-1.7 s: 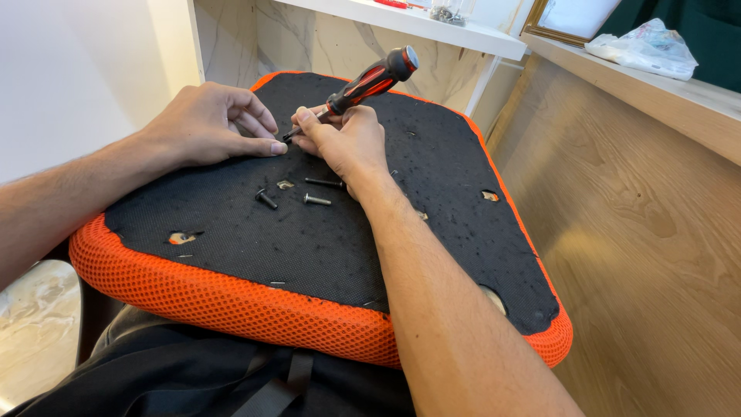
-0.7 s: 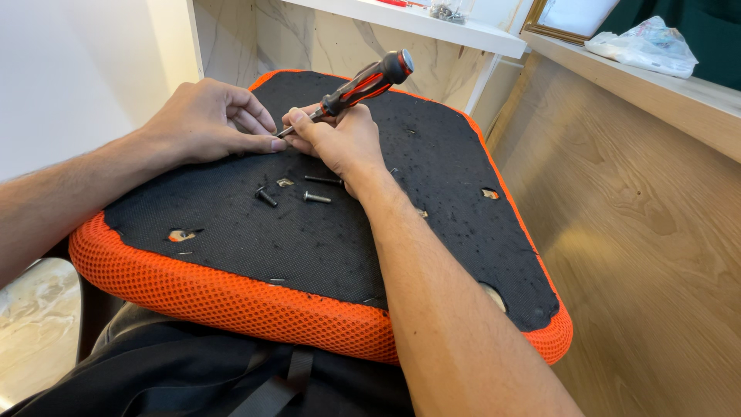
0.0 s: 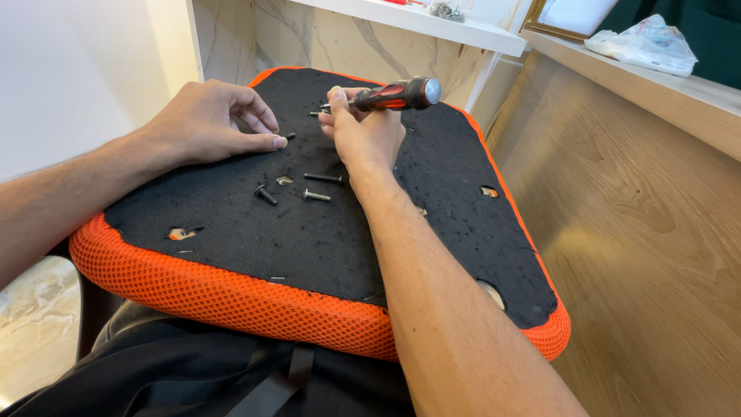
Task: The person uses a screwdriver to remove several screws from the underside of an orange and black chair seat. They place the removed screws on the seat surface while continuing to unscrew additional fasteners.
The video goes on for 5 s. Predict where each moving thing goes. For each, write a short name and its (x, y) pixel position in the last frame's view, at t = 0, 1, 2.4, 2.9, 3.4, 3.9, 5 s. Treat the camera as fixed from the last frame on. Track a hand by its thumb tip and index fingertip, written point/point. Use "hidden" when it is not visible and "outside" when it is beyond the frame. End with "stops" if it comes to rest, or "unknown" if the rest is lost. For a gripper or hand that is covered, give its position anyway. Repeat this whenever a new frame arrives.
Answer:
red and black screwdriver: (373, 100) (426, 66) (480, 111) (506, 125) (529, 126) (511, 150) (515, 155)
long black screw: (323, 177) (323, 177) hidden hidden (328, 158) (410, 194) (415, 187)
left hand: (276, 146)/(265, 131) (282, 151)/(277, 137) (336, 222)/(367, 199) (328, 193)/(344, 176) (324, 163)/(327, 154) (422, 176)/(418, 162) (420, 208)/(422, 181)
right hand: (335, 94)/(336, 99) (402, 79)/(401, 80) (481, 101)/(465, 117) (510, 124)/(478, 140) (532, 128)/(498, 138) (525, 142)/(498, 145) (536, 147)/(503, 147)

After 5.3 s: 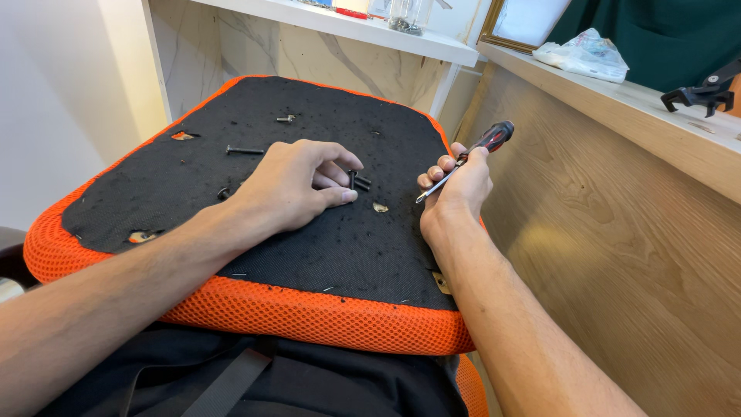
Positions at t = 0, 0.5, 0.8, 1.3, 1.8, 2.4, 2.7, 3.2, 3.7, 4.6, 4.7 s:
red and black screwdriver: (467, 156) (467, 160) (466, 160) (466, 159) (466, 157) (463, 157) (459, 152) (435, 123) (442, 125) (422, 116) (421, 114)
left hand: (350, 197)/(353, 167) (385, 205)/(397, 195) (375, 208)/(395, 189) (396, 201)/(384, 198) (400, 204)/(388, 208) (402, 197)/(390, 194) (394, 200)/(388, 191) (374, 178)/(379, 177) (375, 204)/(381, 189) (376, 208)/(375, 194) (385, 211)/(377, 193)
right hand: (485, 147)/(458, 150) (488, 150)/(459, 151) (488, 152)/(459, 152) (489, 151)/(458, 152) (487, 149)/(457, 149) (483, 147)/(454, 148) (474, 144)/(450, 142) (438, 124)/(419, 114) (450, 123)/(430, 113) (414, 121)/(411, 114) (418, 119)/(405, 109)

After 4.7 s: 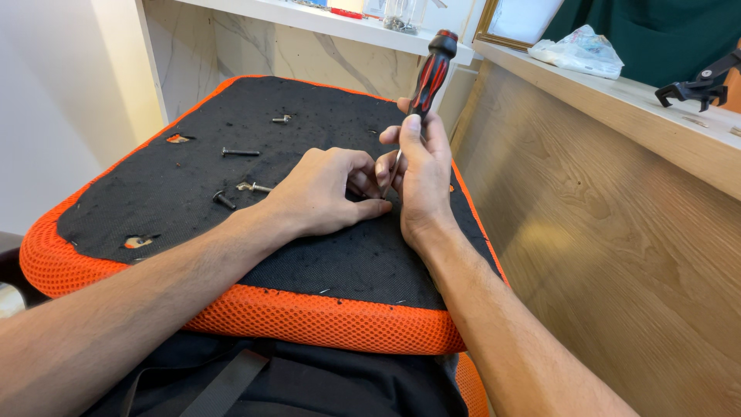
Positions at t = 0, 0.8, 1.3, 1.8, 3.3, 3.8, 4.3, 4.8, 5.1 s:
red and black screwdriver: (418, 111) (422, 109) (420, 108) (432, 120) (422, 111) (418, 105) (429, 116) (423, 106) (435, 102)
left hand: (382, 209)/(374, 191) (377, 205)/(376, 179) (377, 205)/(376, 182) (365, 226)/(371, 198) (356, 243)/(365, 203) (345, 232)/(350, 176) (341, 226)/(344, 171) (339, 222)/(352, 186) (335, 211)/(348, 179)
right hand: (415, 116)/(402, 106) (418, 110)/(404, 121) (415, 109)/(408, 118) (409, 108)/(405, 118) (412, 107)/(404, 118) (419, 102)/(400, 110) (422, 105)/(411, 114) (421, 98)/(410, 98) (429, 90)/(425, 91)

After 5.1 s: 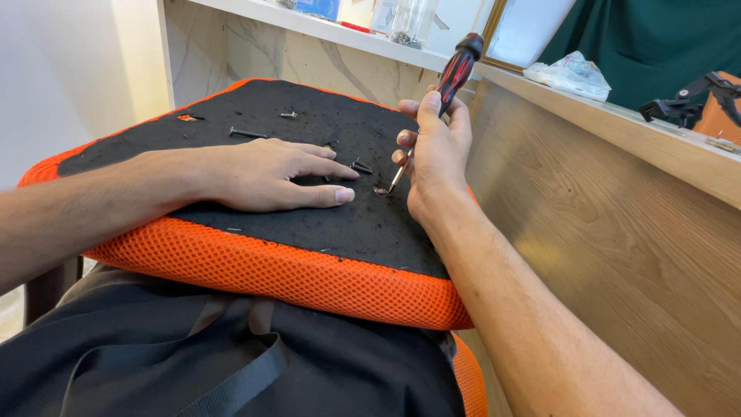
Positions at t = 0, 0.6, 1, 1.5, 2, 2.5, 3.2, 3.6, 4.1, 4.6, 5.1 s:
red and black screwdriver: (438, 108) (425, 126) (445, 138) (438, 124) (442, 126) (432, 118) (410, 111) (398, 110) (404, 114) (398, 110) (403, 115)
short black screw: (389, 191) (378, 211) (375, 195) (378, 200) stops
left hand: (341, 198)/(354, 175) (338, 215)/(351, 189) (335, 219)/(348, 193) (336, 219)/(351, 193) (339, 215)/(372, 202) stops
right hand: (433, 96)/(429, 97) (418, 117)/(426, 119) (454, 128)/(448, 117) (435, 119)/(432, 107) (443, 123)/(439, 111) (421, 113)/(421, 106) (420, 103)/(388, 100) (416, 96)/(381, 94) (419, 99)/(390, 102) (413, 100)/(381, 110) (399, 107)/(397, 115)

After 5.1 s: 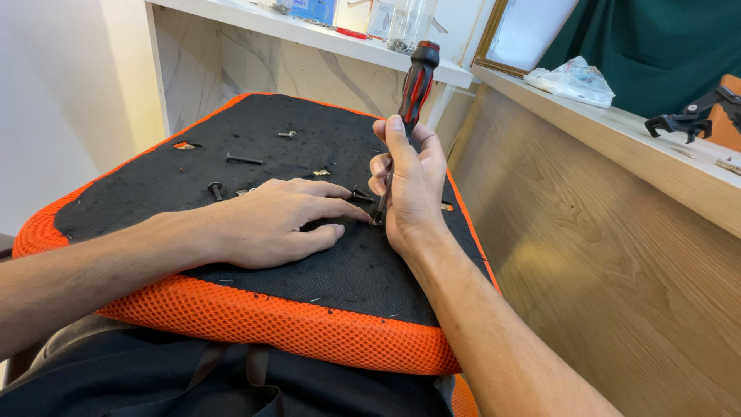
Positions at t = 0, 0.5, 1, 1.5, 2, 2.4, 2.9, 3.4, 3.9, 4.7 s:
red and black screwdriver: (404, 126) (406, 126) (428, 137) (418, 132) (391, 124) (394, 122) (407, 128) stops
left hand: (337, 234)/(366, 218) (338, 233)/(366, 217) (337, 232)/(365, 217) (338, 233)/(367, 216) (338, 232)/(363, 215) (336, 233)/(363, 215) (337, 234)/(365, 214) (331, 226)/(329, 173) (334, 227)/(332, 191) (333, 227)/(332, 192)
right hand: (400, 119)/(397, 125) (401, 113)/(400, 118) (446, 109)/(418, 113) (449, 104)/(406, 102) (417, 96)/(375, 93) (421, 104)/(376, 102) (423, 105)/(393, 109) (409, 113)/(406, 111) (422, 108)/(400, 118) (411, 106)/(404, 117)

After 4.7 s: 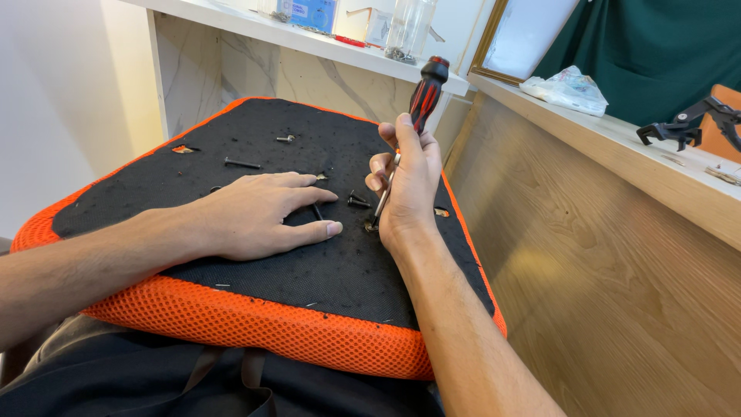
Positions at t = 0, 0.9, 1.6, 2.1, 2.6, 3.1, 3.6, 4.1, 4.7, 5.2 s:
right hand: (410, 113)/(403, 124) (436, 112)/(402, 115) (435, 114)/(398, 111) (421, 110)/(391, 118) (411, 109)/(396, 121) (404, 108)/(392, 120) (417, 112)/(395, 130) (436, 118)/(395, 119) (408, 120)/(393, 126) (401, 113)/(404, 120)

